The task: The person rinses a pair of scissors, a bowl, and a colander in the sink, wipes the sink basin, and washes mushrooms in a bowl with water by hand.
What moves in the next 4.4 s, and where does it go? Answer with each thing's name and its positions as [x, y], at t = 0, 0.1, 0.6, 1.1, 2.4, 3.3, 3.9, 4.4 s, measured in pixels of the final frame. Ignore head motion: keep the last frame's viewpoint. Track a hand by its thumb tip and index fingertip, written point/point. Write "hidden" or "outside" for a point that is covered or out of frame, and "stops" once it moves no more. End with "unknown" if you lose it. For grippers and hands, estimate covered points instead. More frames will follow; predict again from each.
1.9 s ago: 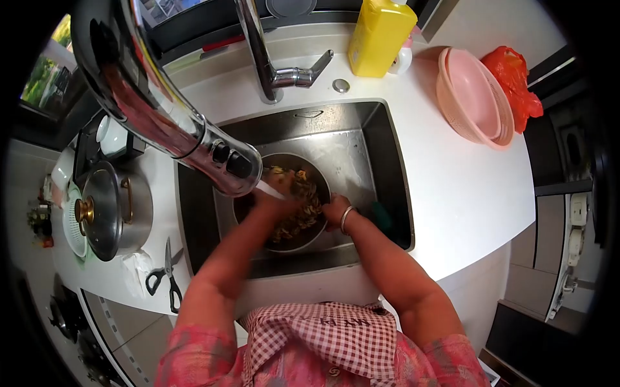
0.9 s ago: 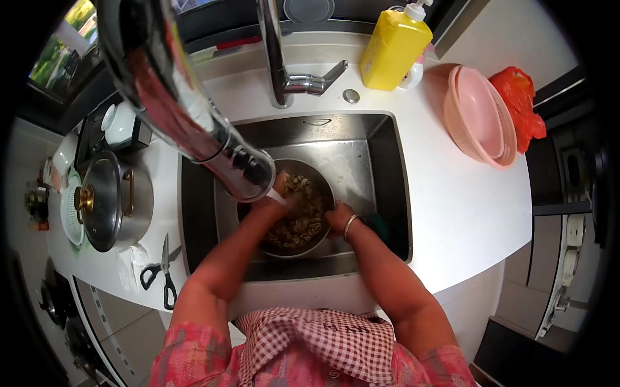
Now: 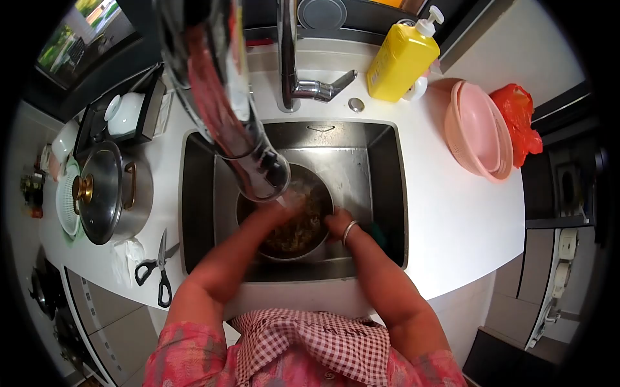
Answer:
bunch of mushrooms: [294, 223] [294, 221] [302, 217] [303, 210] [300, 215] stops
left hand: [305, 211]/[295, 197] [297, 212]/[288, 191] [299, 227]/[297, 193] [294, 228]/[299, 209] [293, 232]/[291, 200] [303, 213]/[294, 202] [307, 222]/[303, 204] [304, 222]/[296, 207]

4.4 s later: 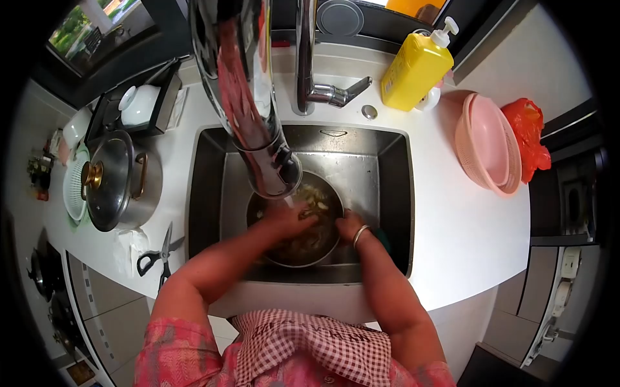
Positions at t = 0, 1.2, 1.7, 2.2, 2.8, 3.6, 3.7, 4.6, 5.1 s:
metal bowl with cream exterior: [295, 219] [293, 219] [290, 221] [292, 222] [294, 221] [292, 224] [292, 224] [303, 216] [309, 216]
bunch of mushrooms: [305, 218] [292, 224] [295, 227] [288, 220] [298, 222] [292, 235] [292, 235] [292, 235] [316, 215]
left hand: [311, 226]/[304, 210] [299, 232]/[303, 219] [297, 234]/[298, 223] [309, 242]/[315, 225] [307, 244]/[305, 227] [281, 231]/[279, 218] [270, 225]/[267, 211] [264, 228]/[262, 217] [300, 234]/[302, 215]
right hand: [335, 218]/[334, 216] [335, 226]/[333, 215] [332, 226]/[334, 219] [335, 219]/[335, 214] [336, 218]/[334, 213] [338, 76]/[360, 74] [327, 76]/[356, 71] [343, 228]/[342, 219] [348, 233]/[347, 232]

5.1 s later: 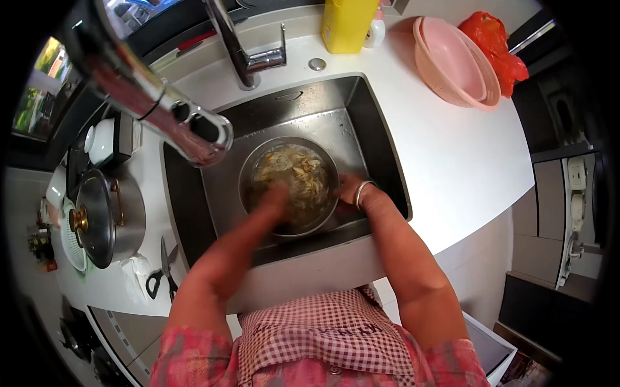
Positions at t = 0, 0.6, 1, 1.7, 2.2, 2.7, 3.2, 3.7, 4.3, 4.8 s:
bunch of mushrooms: [294, 182] [299, 174] [306, 177] [290, 174] [300, 177] [291, 182] [297, 183] [297, 183] [288, 178] [296, 182]
left hand: [288, 207]/[285, 187] [317, 193]/[317, 173] [298, 189]/[291, 167] [312, 199]/[314, 175] [306, 188]/[300, 174] [315, 188]/[305, 186] [305, 194]/[294, 185] [306, 187]/[301, 167] [315, 196]/[315, 183] [287, 209]/[287, 188]
right hand: [336, 191]/[336, 191] [338, 189]/[336, 187] [337, 189]/[333, 188] [336, 189]/[333, 192] [336, 191]/[333, 189] [336, 189]/[332, 187] [334, 190]/[330, 188] [334, 191]/[332, 190] [335, 190]/[333, 189] [394, 135]/[391, 126]

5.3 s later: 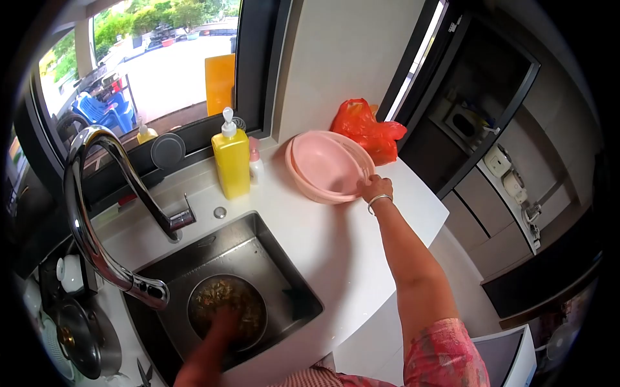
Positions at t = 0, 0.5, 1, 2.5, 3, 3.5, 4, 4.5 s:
metal bowl with cream exterior: [227, 312] [227, 312] [227, 312] [222, 315] [170, 331] [179, 320] [185, 304] [168, 313]
pink plastic colander: [329, 171] [329, 171] [329, 171] [309, 186] [243, 273] [227, 317] stops
small pink plastic basin: [328, 163] [326, 164] [353, 163] [390, 208] stops
left hand: [243, 328]/[242, 305] [233, 319]/[226, 303] [232, 319]/[225, 311] [207, 349]/[212, 345] [166, 375]/[171, 369] [166, 354]/[163, 342] [169, 334]/[146, 312] [157, 344]/[129, 327]
right hand: [358, 184]/[370, 178] [355, 186]/[362, 180] [391, 158]/[391, 159] [352, 217]/[347, 214] [296, 267]/[296, 252] [256, 304]/[252, 301] [268, 311]/[262, 308] [254, 303]/[256, 291]

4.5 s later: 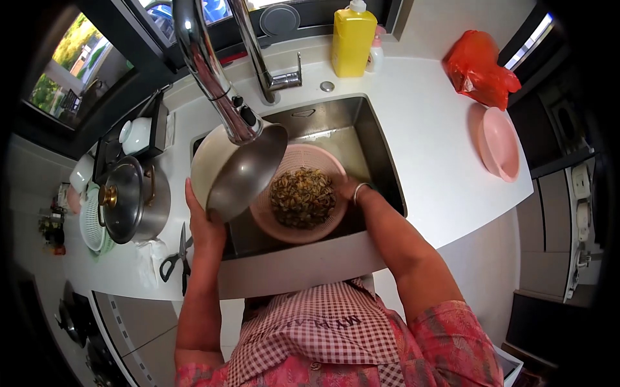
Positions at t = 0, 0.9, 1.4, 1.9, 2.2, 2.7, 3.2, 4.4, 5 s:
metal bowl with cream exterior: [239, 170] [279, 190] [273, 192] [275, 200] [262, 178] [274, 175] [287, 164] [345, 141] [356, 119]
pink plastic colander: [299, 193] [271, 222] [231, 264] [231, 264] [231, 264] [231, 264] [231, 264] [285, 195] [250, 188]
left hand: [213, 203]/[188, 180] [249, 236]/[263, 235] [256, 233]/[270, 234] [253, 238]/[267, 242] [233, 222]/[245, 221] [245, 217]/[251, 206] [240, 206]/[219, 166] [262, 202]/[260, 200] [242, 217]/[248, 215]
right hand: [331, 190]/[336, 180] [331, 183]/[328, 189] [301, 85]/[293, 57] [323, 122]/[330, 102] [378, 169]/[375, 166] [335, 168]/[313, 177] [294, 172]/[292, 177] [394, 175]/[402, 147] [412, 147]/[415, 110]

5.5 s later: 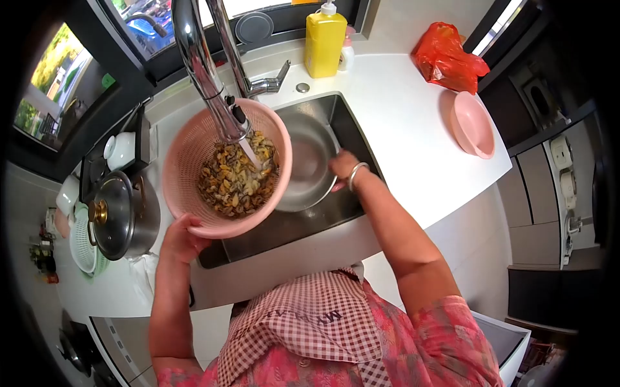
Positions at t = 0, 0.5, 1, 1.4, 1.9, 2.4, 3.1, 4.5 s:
metal bowl with cream exterior: [302, 163] [311, 179] [281, 184] [282, 185] [312, 191] hidden hidden hidden
pink plastic colander: [228, 168] [252, 170] [261, 145] [264, 136] [242, 160] [245, 179] [286, 163] [245, 174]
left hand: [197, 219]/[204, 214] [225, 215]/[227, 207] [220, 184]/[210, 164] [218, 184]/[205, 158] [219, 203]/[219, 190] [230, 221]/[234, 212] [247, 193]/[240, 179] [231, 215]/[233, 211]
right hand: [329, 166]/[327, 160] [308, 192]/[308, 191] [315, 209]/[317, 195] [320, 212]/[319, 198] [309, 188]/[319, 180] [327, 148]/[310, 159] [342, 194]/[338, 194] [315, 200]/[308, 199]

